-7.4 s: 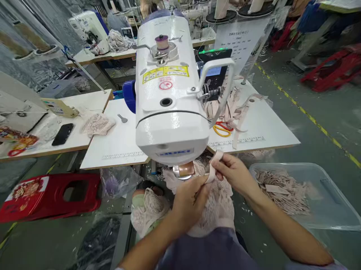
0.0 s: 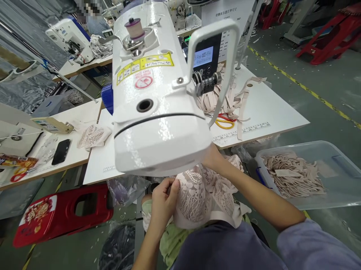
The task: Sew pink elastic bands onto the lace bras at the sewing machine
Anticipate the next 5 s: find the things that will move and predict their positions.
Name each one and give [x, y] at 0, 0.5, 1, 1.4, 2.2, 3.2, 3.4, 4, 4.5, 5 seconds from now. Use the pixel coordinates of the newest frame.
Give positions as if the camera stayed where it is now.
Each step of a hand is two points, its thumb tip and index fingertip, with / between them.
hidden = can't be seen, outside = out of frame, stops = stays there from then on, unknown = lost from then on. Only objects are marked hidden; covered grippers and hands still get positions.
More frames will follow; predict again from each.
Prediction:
pale pink lace bra: [206, 197] [294, 248] [209, 209] [207, 223] [197, 230] [197, 231] [199, 237] [208, 224] [208, 224] [207, 220]
pink elastic band: hidden [263, 150] [266, 178] [203, 201] [194, 206] [193, 207] [194, 210] [197, 202] [195, 199] [195, 199]
left hand: [176, 180]/[176, 191] outside [168, 204]/[173, 200] [190, 203]/[198, 200] [187, 210]/[191, 211] [192, 203]/[195, 201] [188, 204]/[192, 212] [194, 211]/[199, 210] [195, 206]/[196, 199] [194, 201]/[192, 208]
right hand: [189, 149]/[186, 147] [285, 155]/[300, 160] [306, 136]/[318, 144] [208, 207]/[211, 208] [201, 218]/[201, 218] [197, 212]/[192, 219] [199, 213]/[196, 223] [201, 197]/[202, 205] [201, 204]/[195, 209] [198, 199]/[196, 202]

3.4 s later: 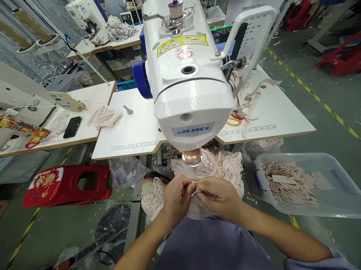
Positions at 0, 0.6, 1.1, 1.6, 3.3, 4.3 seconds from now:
pale pink lace bra: [197, 208] [207, 199] [207, 198] [206, 196] [213, 174] [216, 172]
pink elastic band: [195, 187] [199, 180] [197, 178] [197, 178] hidden hidden
left hand: [191, 182]/[193, 189] [196, 186]/[200, 186] [197, 182]/[198, 178] [197, 178]/[193, 186] [187, 162]/[192, 156] [187, 163]/[194, 156]
right hand: [199, 190]/[196, 197] [203, 177]/[203, 184] [202, 183]/[196, 187] [200, 178]/[197, 181] [202, 150]/[191, 147] [200, 147]/[190, 142]

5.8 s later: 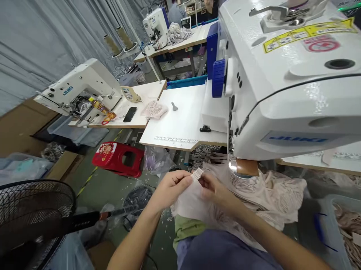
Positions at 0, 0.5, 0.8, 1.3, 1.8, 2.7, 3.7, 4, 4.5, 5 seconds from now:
pale pink lace bra: [206, 208] [219, 206] [229, 211] [252, 217] [255, 216] [242, 213] [230, 208] [226, 206] [239, 212] [248, 213]
pink elastic band: [197, 175] [222, 184] [223, 183] [227, 187] [229, 189] [225, 189] [225, 183] [221, 180] [217, 179] [238, 181]
red and yellow handled scissors: hidden hidden hidden [322, 136] [287, 141] [319, 177] [251, 211] [246, 207] [291, 199] [322, 149]
left hand: [192, 176]/[196, 184] [218, 178]/[221, 185] [220, 185]/[226, 187] [229, 182]/[222, 194] [232, 184]/[226, 194] [227, 178]/[229, 183] [226, 179]/[227, 189] [223, 180]/[223, 189] [215, 177]/[216, 176] [224, 182]/[223, 188]
right hand: [199, 187]/[190, 176] [221, 190]/[218, 190] [227, 186]/[222, 176] [271, 160]/[258, 156] [288, 138]/[288, 126] [313, 179]/[314, 173] [257, 227]/[248, 204] [247, 213]/[240, 197] [283, 193]/[278, 185] [264, 185]/[257, 180]

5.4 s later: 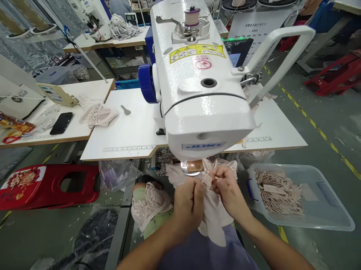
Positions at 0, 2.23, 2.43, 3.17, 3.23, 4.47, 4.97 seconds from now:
pale pink lace bra: [213, 214] [201, 189] [209, 190] [202, 191] [206, 192] [197, 239] [199, 220]
pink elastic band: [206, 180] hidden hidden hidden hidden [200, 250] hidden
left hand: [198, 182]/[199, 198] [180, 166]/[184, 170] [181, 166]/[186, 173] [182, 166]/[187, 172] [182, 166]/[187, 171] [184, 260]/outside [169, 200]/[160, 192]

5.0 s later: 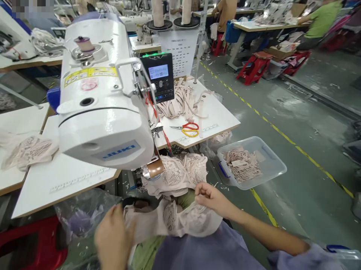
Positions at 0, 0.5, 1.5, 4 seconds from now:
pale pink lace bra: [175, 219] [192, 213] [168, 219] [170, 195]
pink elastic band: hidden [203, 104] [169, 175] hidden
left hand: [142, 214]/[134, 210] [184, 205]/[181, 215] [161, 198]/[158, 210] [152, 180]/[155, 173]
right hand: [192, 199]/[194, 198] [204, 117]/[201, 116] [161, 197]/[157, 201] unknown

